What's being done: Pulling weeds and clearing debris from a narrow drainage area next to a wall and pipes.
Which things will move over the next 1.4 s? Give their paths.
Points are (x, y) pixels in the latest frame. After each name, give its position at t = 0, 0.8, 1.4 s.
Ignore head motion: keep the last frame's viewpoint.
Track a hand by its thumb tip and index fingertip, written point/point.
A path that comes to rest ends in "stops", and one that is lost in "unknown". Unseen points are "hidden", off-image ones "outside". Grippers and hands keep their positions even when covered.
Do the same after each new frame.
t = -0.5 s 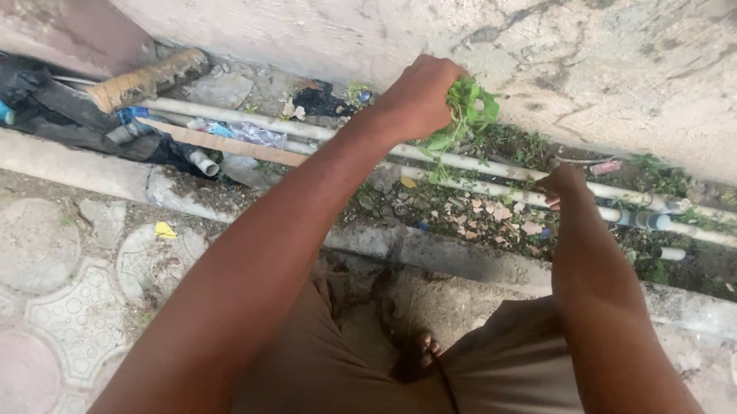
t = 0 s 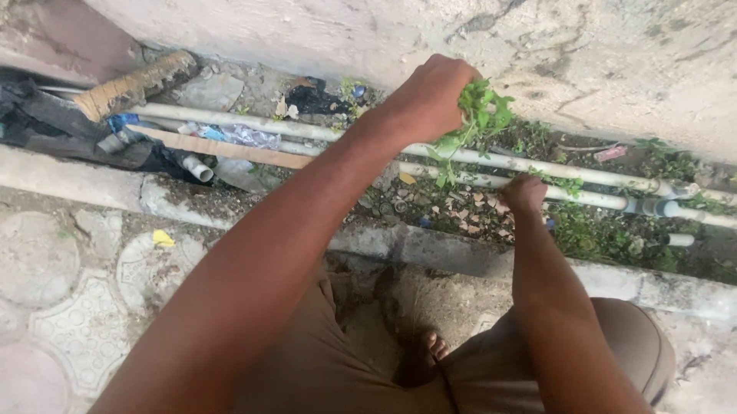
bunch of green weeds: (479, 116) (476, 114) (502, 176)
left hand: (462, 112)/(473, 94) (459, 105)/(469, 77) (485, 170)/(505, 153)
right hand: (495, 196)/(518, 197) (486, 203)/(485, 208) (525, 164)/(516, 164)

